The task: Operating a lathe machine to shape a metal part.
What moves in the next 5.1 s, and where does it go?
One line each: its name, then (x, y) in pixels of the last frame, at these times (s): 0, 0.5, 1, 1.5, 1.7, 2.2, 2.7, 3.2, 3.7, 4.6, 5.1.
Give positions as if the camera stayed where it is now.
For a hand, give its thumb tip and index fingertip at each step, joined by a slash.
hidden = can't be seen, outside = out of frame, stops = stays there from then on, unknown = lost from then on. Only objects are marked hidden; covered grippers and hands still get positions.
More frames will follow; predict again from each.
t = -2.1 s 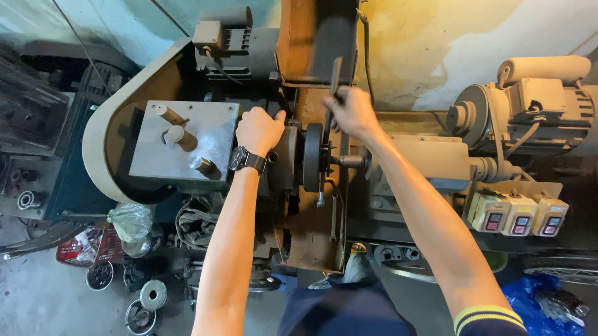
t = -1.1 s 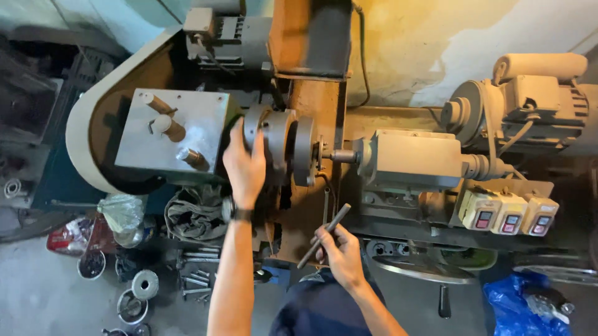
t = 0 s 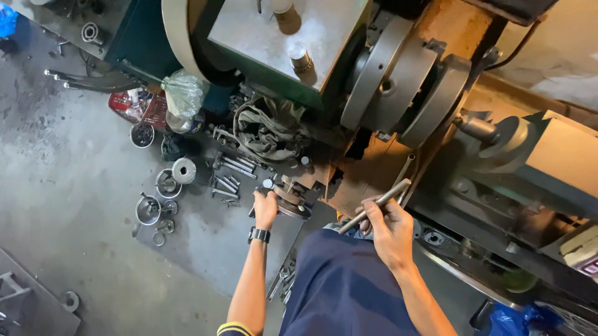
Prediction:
metal rod: (375, 206) (380, 205) (382, 207) (375, 205) (381, 209) (360, 212) (359, 216) (363, 215) (366, 208) (378, 204) (472, 118)
round lathe chuck with workpiece: (402, 86) (379, 94) (379, 75) (376, 81) (380, 79) (387, 89) (387, 89) (362, 93) (358, 87) (357, 87) (354, 99)
metal handwheel with crank: (283, 205) (333, 205) (333, 205) (333, 205) (333, 205) (281, 205) (274, 210) (322, 226) stops
left hand: (272, 192)/(267, 193) (378, 77)/(374, 44) (352, 88)/(336, 62) (374, 39)/(350, 16) (349, 98)/(330, 68) (270, 193)/(245, 196) (264, 198)/(250, 196) (373, 40)/(355, 17) (327, 126)/(314, 107) (324, 145)/(309, 126) (368, 45)/(351, 48)
right hand: (369, 204)/(364, 205) (378, 201)/(374, 200) (381, 203)/(375, 202) (371, 202)/(367, 203) (376, 208)/(370, 206) (355, 212)/(350, 211) (353, 217)/(347, 214) (360, 213)/(355, 211) (364, 204)/(359, 203) (374, 200)/(370, 197) (489, 103)/(475, 111)

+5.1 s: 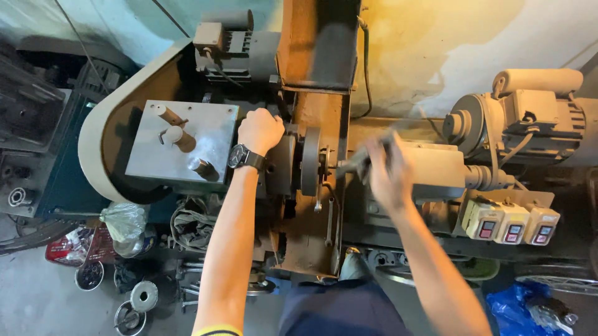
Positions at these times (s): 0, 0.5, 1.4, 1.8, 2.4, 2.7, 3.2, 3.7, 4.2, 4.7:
metal rod: (366, 154) (330, 102) (337, 233) (340, 244) (322, 250) (325, 249) (330, 248) (331, 250) (327, 253) (329, 260)
metal handwheel with crank: (256, 287) (256, 287) (256, 287) (256, 287) (246, 285) (251, 283) (267, 312) stops
left hand: (278, 118)/(266, 122) (282, 116)/(263, 124) (271, 155)/(248, 135) (273, 163)/(252, 147) (243, 267)/(227, 277) (242, 270)/(225, 276) (285, 161)/(272, 143) (268, 157)/(250, 139) (275, 120)/(257, 105) (264, 253)/(256, 241)
right hand: (372, 141)/(367, 148) (322, 101)/(328, 112) (333, 231)/(330, 232) (338, 243)/(333, 242) (317, 251)/(314, 250) (320, 250)/(317, 248) (328, 249)/(323, 247) (328, 249)/(324, 249) (322, 254)/(320, 256) (326, 260)/(322, 259)

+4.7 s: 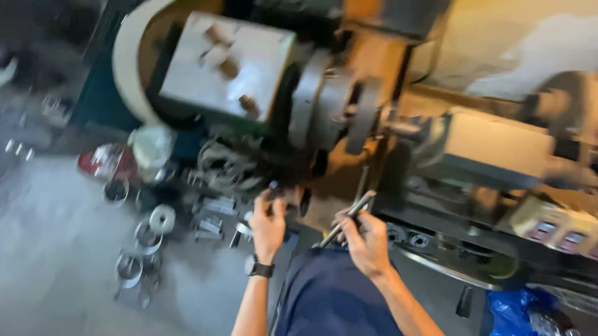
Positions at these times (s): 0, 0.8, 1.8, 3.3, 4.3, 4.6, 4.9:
round lathe chuck with workpiece: (332, 107) (332, 107) (320, 102) (347, 106) (315, 114) (317, 108) (327, 113)
metal handwheel with crank: (249, 231) (264, 228) (247, 230) (266, 227) (283, 229) stops
left hand: (281, 200)/(274, 188) (248, 216)/(241, 220) (299, 126)/(281, 108) (260, 222)/(239, 222) (317, 70)/(300, 71) (298, 152)/(279, 139) (315, 85)/(295, 61)
right hand: (343, 219)/(338, 218) (328, 223)/(325, 222) (343, 216)/(339, 215) (328, 226)/(324, 223) (347, 221)/(343, 221) (340, 218)/(336, 219) (340, 222)/(337, 223)

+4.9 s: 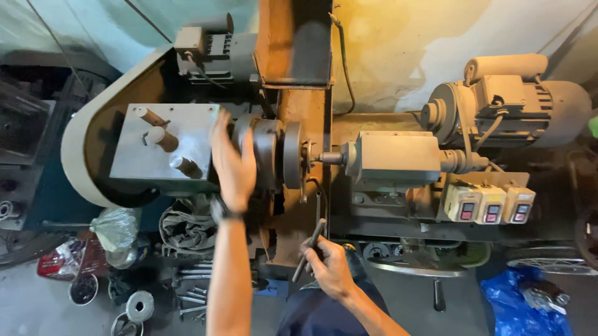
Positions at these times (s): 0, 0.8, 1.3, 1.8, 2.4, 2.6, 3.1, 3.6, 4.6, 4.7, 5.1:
metal rod: (309, 250) (357, 182) (303, 89) (311, 84) (318, 216) (306, 239) (305, 232) stops
small steel wrench: (318, 208) (318, 208) (318, 208) (318, 208) (318, 208) (318, 208) (317, 196) (317, 195) (316, 195) (316, 181) (309, 169)
left hand: (247, 133)/(224, 118) (238, 155)/(218, 141) (255, 116)/(241, 122) (256, 112)/(240, 121) (249, 197)/(228, 185) (248, 120)/(232, 104) (255, 97)/(242, 104) (252, 98)/(241, 105) (253, 104)/(239, 108) stops
right hand: (306, 251)/(303, 252) (353, 178)/(344, 181) (296, 87)/(304, 95) (302, 87)/(307, 94) (317, 219)/(314, 218) (311, 234)/(298, 225) (314, 188)/(317, 189) (312, 189)/(325, 173) (319, 200)/(318, 190) (320, 184)/(324, 170) (313, 167)/(313, 159)

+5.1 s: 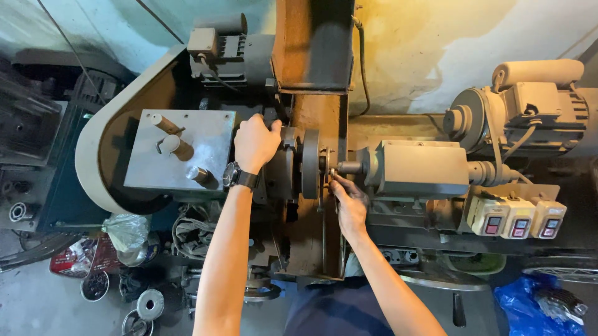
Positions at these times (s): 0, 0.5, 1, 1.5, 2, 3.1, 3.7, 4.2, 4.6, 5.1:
metal rod: (324, 252) (324, 252) (324, 252) (324, 252) (324, 252) (324, 252) (324, 252) (324, 252) (323, 248) (344, 244)
small steel wrench: (335, 189) (332, 188) (341, 194) (334, 191) (333, 190) (341, 192) (333, 194) (332, 224) (333, 231) (333, 231)
left hand: (279, 122)/(261, 123) (278, 120)/(259, 129) (266, 139)/(251, 128) (271, 130)/(252, 121) (272, 129)/(256, 126) (266, 181)/(244, 168) (274, 137)/(259, 129) (270, 134)/(254, 127) (268, 133)/(251, 137) (270, 128)/(254, 124)
right hand: (336, 185)/(335, 175) (334, 182)/(332, 179) (342, 190)/(342, 184) (337, 188)/(335, 182) (334, 188)/(333, 179) (342, 189)/(342, 182) (335, 190)/(332, 183) (335, 202)/(336, 207) (325, 247)/(327, 245) (352, 244)/(350, 239)

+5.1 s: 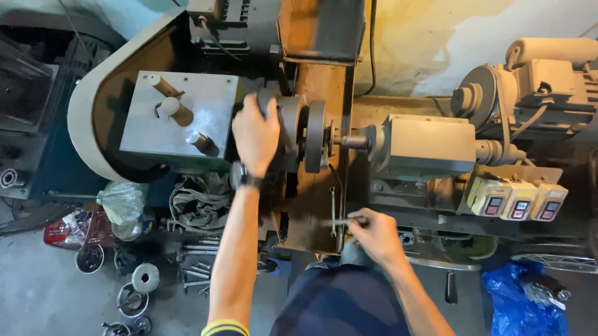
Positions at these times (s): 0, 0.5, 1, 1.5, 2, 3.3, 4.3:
metal rod: (344, 222) (332, 240) (298, 252) (311, 245) (331, 237) (325, 241) (312, 251)
metal handwheel with crank: (262, 267) (262, 267) (246, 265) (253, 267) stops
left hand: (274, 102)/(257, 98) (248, 254)/(239, 250) (243, 254)/(224, 258) (239, 251)/(227, 263) (277, 95)/(263, 101) (234, 242)/(226, 233) (271, 210)/(260, 189)
right hand: (351, 223)/(350, 218) (329, 242)/(326, 239) (297, 254)/(293, 252) (308, 247)/(304, 246) (328, 235)/(324, 237) (322, 244)/(319, 244) (312, 248)/(309, 248)

